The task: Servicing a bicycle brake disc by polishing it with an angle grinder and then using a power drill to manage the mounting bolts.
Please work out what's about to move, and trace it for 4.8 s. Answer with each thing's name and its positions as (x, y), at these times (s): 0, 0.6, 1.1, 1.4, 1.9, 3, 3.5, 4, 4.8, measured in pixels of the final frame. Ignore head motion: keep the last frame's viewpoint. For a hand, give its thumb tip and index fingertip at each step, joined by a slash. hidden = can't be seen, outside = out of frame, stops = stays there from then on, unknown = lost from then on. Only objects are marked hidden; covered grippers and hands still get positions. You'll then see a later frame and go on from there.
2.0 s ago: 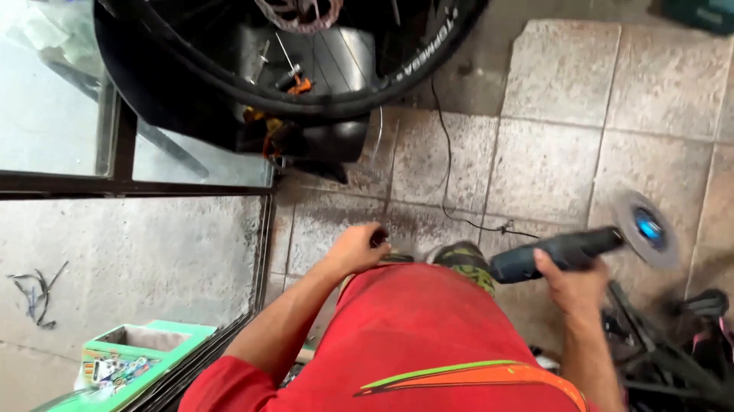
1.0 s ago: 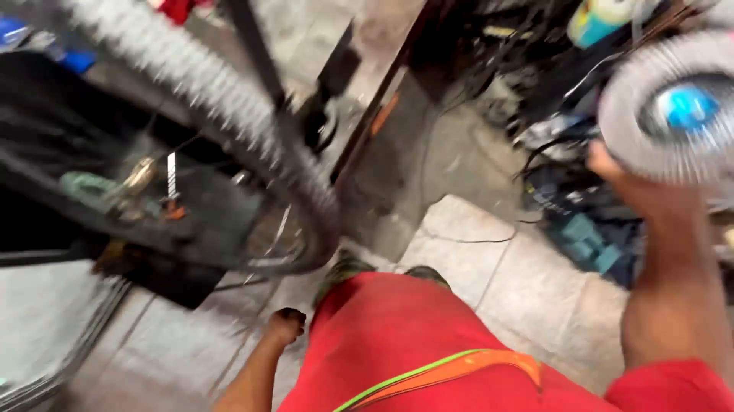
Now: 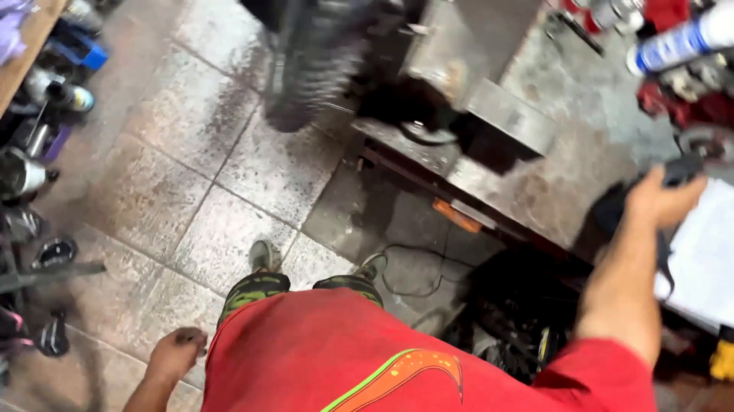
angle grinder with flap disc: (654, 195) (589, 182) hidden hidden hidden hidden hidden hidden hidden
left hand: (204, 332)/(206, 341) (128, 177)/(128, 177) outside/(203, 1) outside outside outside outside outside outside
right hand: (660, 168)/(699, 177) (312, 215)/(324, 224) (278, 187)/(288, 170) (268, 147)/(286, 153) (286, 76)/(297, 126) (214, 90)/(223, 115) (214, 49)/(225, 68) (211, 33)/(222, 52) (226, 29)/(236, 48)

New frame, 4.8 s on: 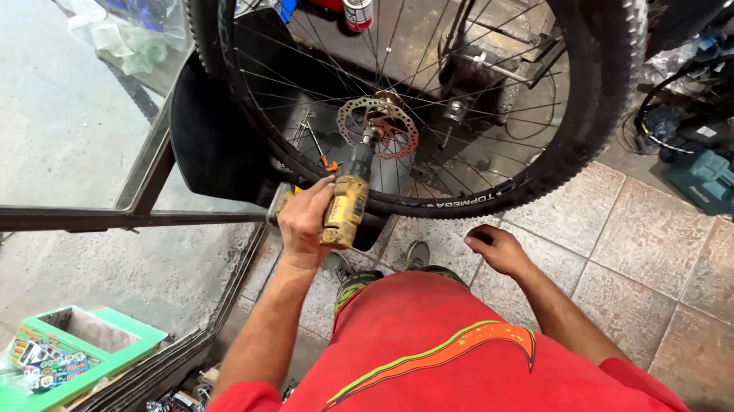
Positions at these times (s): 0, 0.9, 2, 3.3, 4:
yellow cordless drill: (346, 200) (396, 182) (369, 184) (328, 231) (294, 218)
bicycle wheel with black tire: (396, 94) (396, 94) (439, 87) (407, 89) (407, 89)
left hand: (347, 202)/(336, 186) (419, 175)/(421, 197) (398, 195)/(401, 208) (346, 248)/(340, 261) (312, 232)/(308, 231)
right hand: (468, 241)/(471, 238) (497, 239)/(500, 241) (450, 204)/(448, 189) (423, 197)/(426, 189) (444, 166)/(475, 136)

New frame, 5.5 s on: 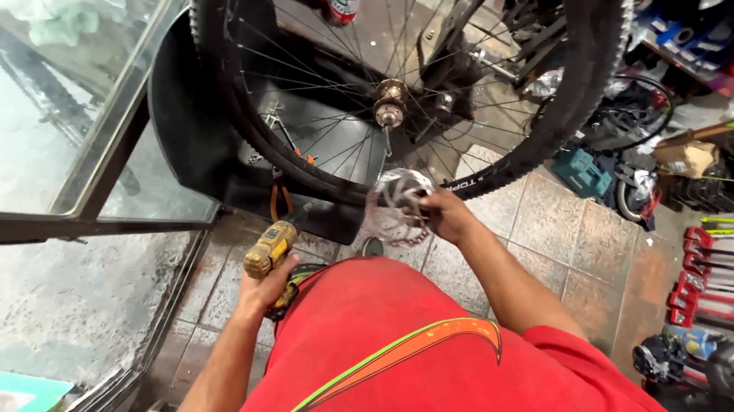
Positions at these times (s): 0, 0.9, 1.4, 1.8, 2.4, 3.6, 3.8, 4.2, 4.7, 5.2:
yellow cordless drill: (272, 250) (235, 258) (236, 253) (235, 256) (227, 249) (350, 187) (358, 182) (368, 184) (365, 182) (369, 188)
perforated brake disc: (400, 207) (442, 198) (401, 180) (388, 146) (378, 114) (380, 113) (383, 113) (383, 113) (391, 116) (391, 116)
left hand: (298, 258)/(285, 248) (259, 274)/(256, 276) (263, 270)/(258, 266) (260, 269)/(256, 267) (252, 262)/(249, 260) (360, 202)/(355, 188) (362, 204)/(355, 190) (369, 202)/(359, 179) (376, 193)/(353, 163) (383, 188)/(372, 181)
right hand: (418, 201)/(412, 191) (469, 194)/(454, 185) (394, 202)/(399, 184) (378, 166)/(378, 167) (389, 120)/(390, 104) (403, 126)/(389, 108) (404, 133)/(391, 109) (402, 138)/(390, 110) (418, 199)/(421, 188) (441, 203)/(439, 192)

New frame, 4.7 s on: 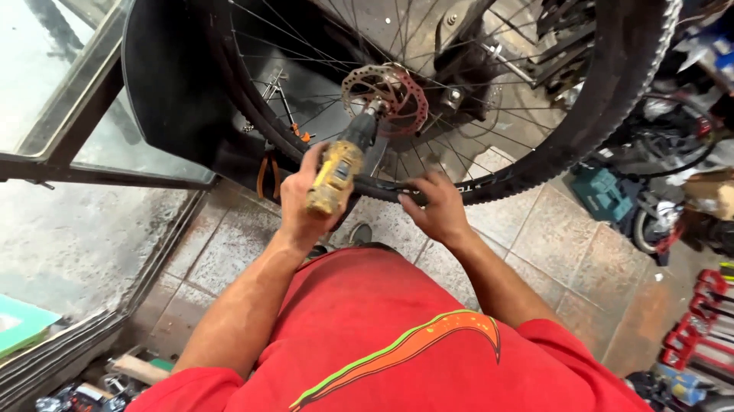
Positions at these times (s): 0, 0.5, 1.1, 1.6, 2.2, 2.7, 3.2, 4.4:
yellow cordless drill: (341, 169) (343, 177) (343, 176) (342, 183) (263, 237) (113, 295) (96, 295) (274, 239)
left hand: (351, 183)/(329, 146) (359, 179)/(347, 169) (363, 177)/(346, 156) (373, 180)/(362, 183) (280, 236)/(274, 226) (139, 288)/(139, 295) (120, 290)/(120, 299) (299, 242)/(291, 256)
right hand: (401, 196)/(405, 185) (426, 204)/(427, 192) (432, 205)/(431, 192) (406, 188)/(397, 177) (327, 174)/(313, 183) (242, 145)/(244, 137) (249, 143)/(253, 148) (350, 172)/(345, 166)

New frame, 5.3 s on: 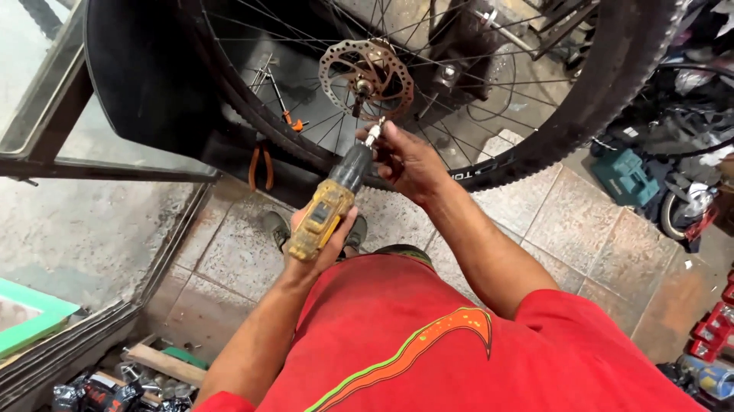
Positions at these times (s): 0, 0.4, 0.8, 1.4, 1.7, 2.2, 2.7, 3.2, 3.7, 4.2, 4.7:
yellow cordless drill: (327, 211) (336, 181) (344, 179) (340, 180) (336, 182) (332, 218) (327, 227) (316, 214) (299, 216) (325, 232) (320, 197)
left hand: (355, 212)/(345, 212) (362, 177)/(349, 171) (363, 177)/(350, 165) (372, 182)/(354, 177) (378, 179)/(370, 199) (357, 222)/(348, 228) (355, 230)/(342, 247) (357, 223)/(343, 250) (351, 220)/(341, 254) (344, 239)/(339, 233) (352, 207)/(346, 197)
right hand: (386, 122)/(372, 124) (382, 129)/(375, 137) (379, 207)/(390, 215) (420, 228)/(416, 228) (424, 186)/(416, 185) (429, 149)/(424, 138) (418, 144)/(412, 140) (416, 140)/(410, 136) (411, 140)/(406, 136) (403, 138)/(398, 137) (391, 116)/(376, 114)

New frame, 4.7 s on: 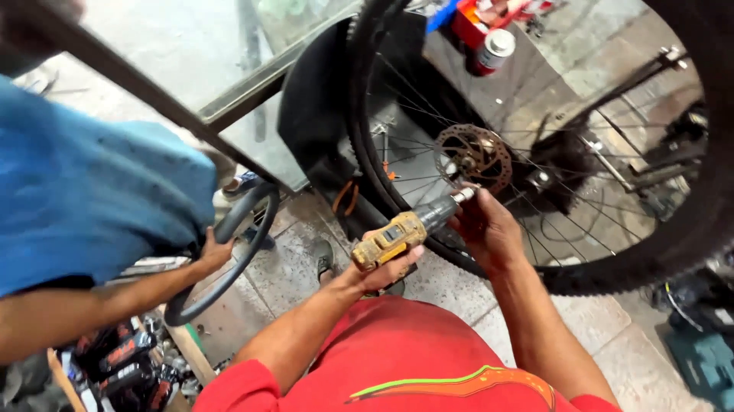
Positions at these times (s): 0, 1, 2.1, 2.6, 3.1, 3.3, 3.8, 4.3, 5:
yellow cordless drill: (399, 236) (421, 218) (431, 225) (414, 207) (416, 266) (360, 261) (248, 277) (203, 273) (209, 285)
left hand: (422, 254)/(420, 245) (440, 225)/(433, 214) (462, 241)/(458, 232) (443, 230)/(434, 232) (434, 274)/(430, 258) (376, 267)/(367, 260) (270, 288)/(252, 283) (217, 285)/(211, 276) (222, 294)/(219, 285)
right hand: (483, 196)/(470, 190) (456, 211)/(449, 204) (469, 232)/(459, 222) (480, 247)/(470, 237) (470, 249)/(463, 243) (428, 248)/(421, 243) (345, 190)/(348, 184) (358, 180)/(359, 175) (345, 177)/(348, 168)

